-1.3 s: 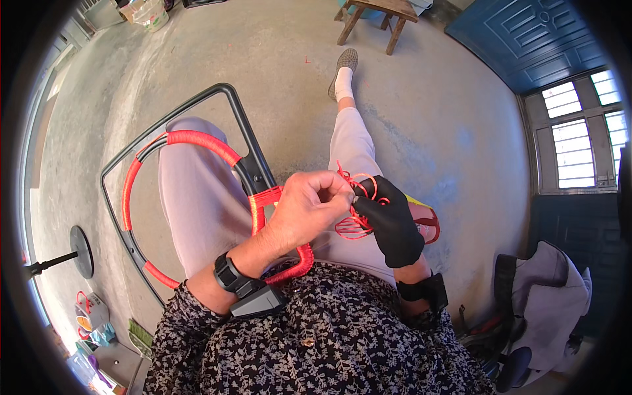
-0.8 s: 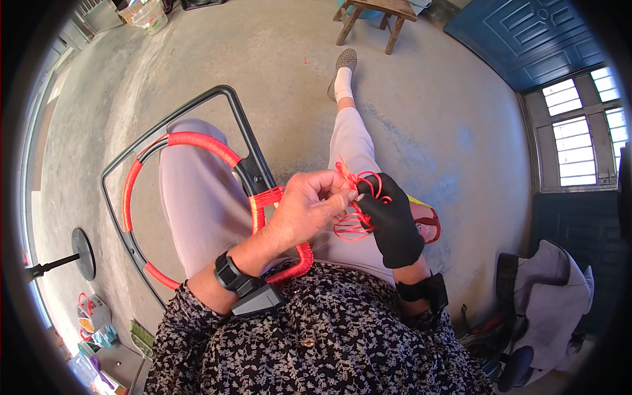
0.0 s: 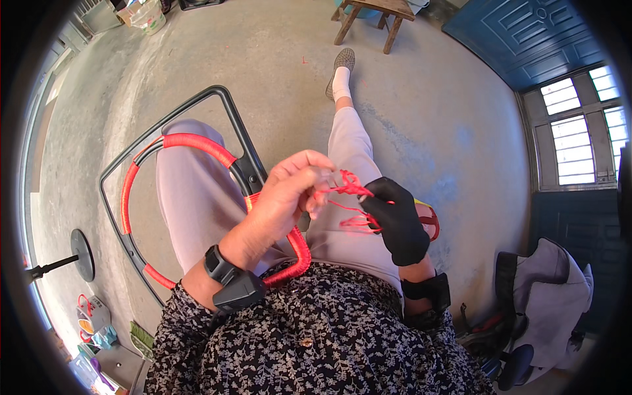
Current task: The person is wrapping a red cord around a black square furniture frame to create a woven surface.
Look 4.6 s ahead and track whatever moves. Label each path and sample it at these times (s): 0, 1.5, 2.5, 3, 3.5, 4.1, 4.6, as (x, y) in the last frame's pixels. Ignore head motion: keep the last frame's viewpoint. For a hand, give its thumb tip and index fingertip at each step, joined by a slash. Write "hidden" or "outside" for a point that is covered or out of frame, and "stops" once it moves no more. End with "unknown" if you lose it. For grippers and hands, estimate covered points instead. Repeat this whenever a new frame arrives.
red cord: (354, 194) (362, 197) (379, 190) (340, 188) (339, 188) (337, 183) (311, 134)
left hand: (323, 171)/(330, 173) (339, 180)/(337, 179) (299, 167)/(304, 159) (311, 182)/(321, 184) (311, 189)/(320, 161) (314, 175)/(315, 176) (302, 137)/(298, 125)
right hand: (363, 200)/(364, 199) (390, 196)/(389, 178) (470, 190)/(467, 184) (360, 205)/(366, 178) (342, 199)/(340, 202) (348, 179)/(342, 169) (325, 136)/(324, 123)

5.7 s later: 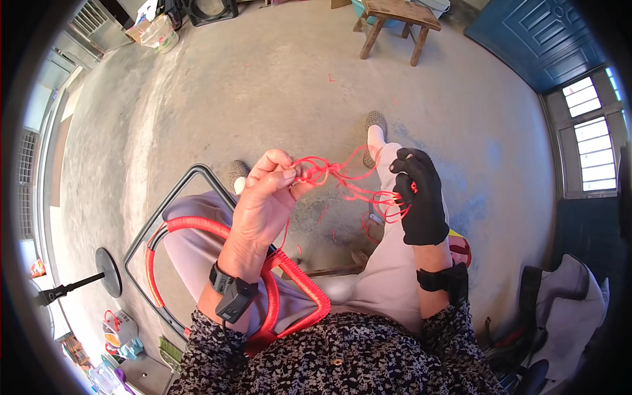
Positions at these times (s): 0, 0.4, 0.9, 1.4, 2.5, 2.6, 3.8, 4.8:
red cord: (346, 182) (334, 206) (366, 190) (345, 190) (336, 182) (338, 184) (362, 217) (391, 207)
left hand: (292, 168)/(286, 164) (318, 184)/(313, 178) (330, 197)/(332, 193) (320, 186)/(323, 185) (286, 171)/(296, 183) (289, 171)/(296, 184) (300, 171)/(316, 171) (337, 232)/(346, 227)
right hand: (408, 168)/(401, 161) (338, 209)/(336, 195) (379, 173)/(374, 162) (385, 176)/(383, 164) (368, 177)/(362, 177) (372, 175)/(366, 176) (479, 172)/(484, 163) (437, 183)/(433, 181)

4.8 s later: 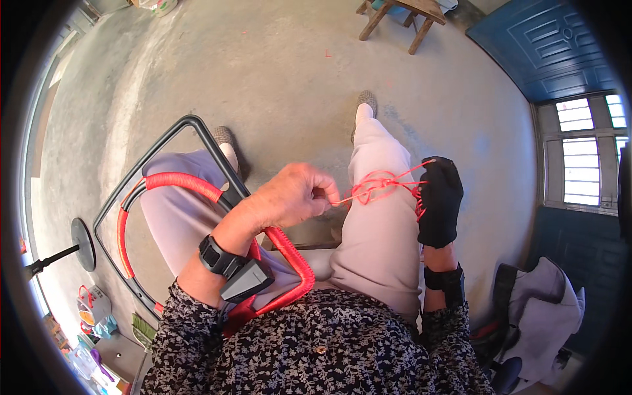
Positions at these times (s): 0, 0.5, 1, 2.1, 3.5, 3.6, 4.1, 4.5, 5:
red cord: (380, 184) (386, 189) (378, 157) (356, 144) (341, 167) (344, 168) (329, 140) (329, 151) (352, 182)
left hand: (323, 204)/(333, 200) (369, 198)/(366, 184) (316, 158)/(311, 163) (284, 121)/(294, 131) (311, 149)/(314, 153) (292, 131)/(297, 143) (250, 112)/(255, 117) (261, 116)/(263, 120) (276, 125)/(277, 130)
right hand: (428, 165)/(425, 162) (412, 180)/(405, 178) (463, 169)/(462, 160) (465, 169)/(461, 159) (357, 167)/(359, 160) (366, 165)/(368, 161) (454, 161)/(455, 151) (469, 167)/(467, 153) (490, 184)/(494, 177)

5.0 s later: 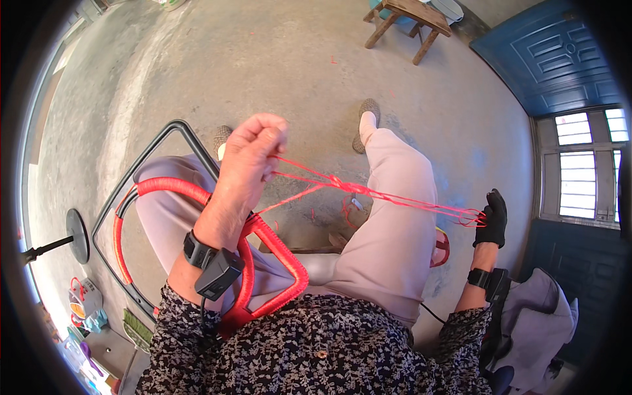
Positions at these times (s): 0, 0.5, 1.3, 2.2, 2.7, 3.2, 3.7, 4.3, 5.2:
red cord: (355, 189) (376, 219) (356, 185) (356, 175) (350, 199) (348, 177) (340, 169) (392, 188) (384, 234)
left hand: (285, 127)/(285, 132) (326, 221)/(324, 216) (311, 145)/(317, 149) (307, 147)/(314, 163) (321, 167)/(329, 132) (332, 187)/(331, 180) (327, 149)/(329, 166) (340, 192)/(345, 172) (363, 251)/(361, 225)
right hand: (490, 196)/(493, 189) (466, 193)/(471, 184) (370, 191)/(366, 193) (373, 181)/(368, 181) (387, 156)/(374, 153) (377, 163)/(364, 160) (355, 177)/(357, 150) (482, 158)/(472, 151) (463, 201)/(457, 199)

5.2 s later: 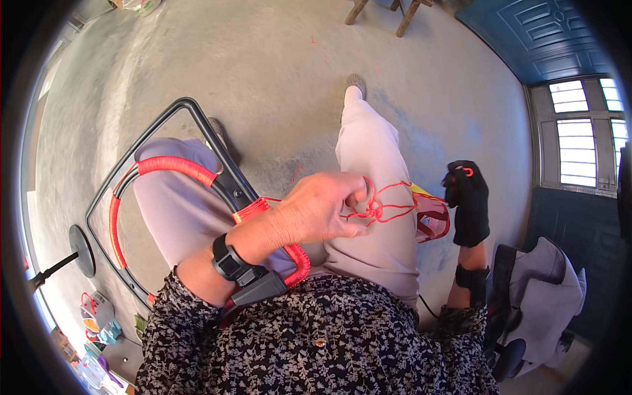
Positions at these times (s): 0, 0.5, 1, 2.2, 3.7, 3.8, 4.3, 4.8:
red cord: (378, 208) (374, 197) (399, 168) (380, 180) (358, 163) (362, 165) (343, 144) (346, 163)
left hand: (357, 227)/(352, 201) (350, 185)/(350, 190) (337, 171)/(342, 145) (355, 180)/(356, 174) (325, 142)/(326, 148) (315, 131)/(316, 139) (329, 140)/(335, 149) (326, 152)/(341, 150)
right hand: (458, 169)/(451, 167) (386, 210)/(389, 198) (425, 188)/(417, 175) (392, 190)/(384, 195) (380, 161)/(379, 161) (383, 160)/(381, 160) (378, 162)/(373, 144) (358, 176)/(357, 161)

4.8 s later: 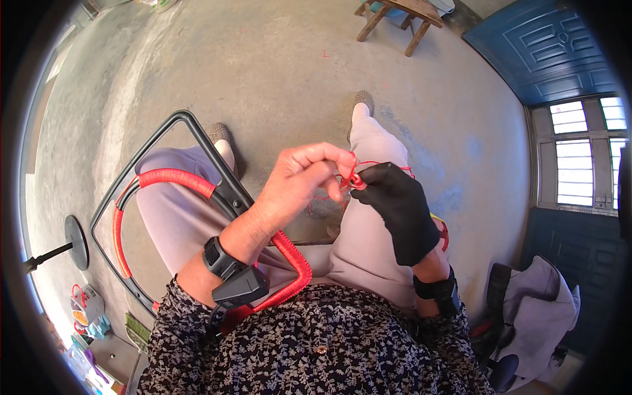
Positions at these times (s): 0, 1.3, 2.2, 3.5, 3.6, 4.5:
red cord: (354, 178) (370, 167) (397, 185) (403, 179) (401, 180) (356, 169)
left hand: (337, 167)/(351, 166) (339, 169)/(343, 165) (335, 182)/(329, 177) (348, 181)/(356, 140) (354, 184)/(362, 145) (307, 146)/(309, 154)
right hand: (364, 190)/(364, 176) (422, 156)/(431, 133) (492, 164)/(489, 160) (425, 191)/(423, 188) (422, 192)/(419, 189) (431, 162)/(425, 164)

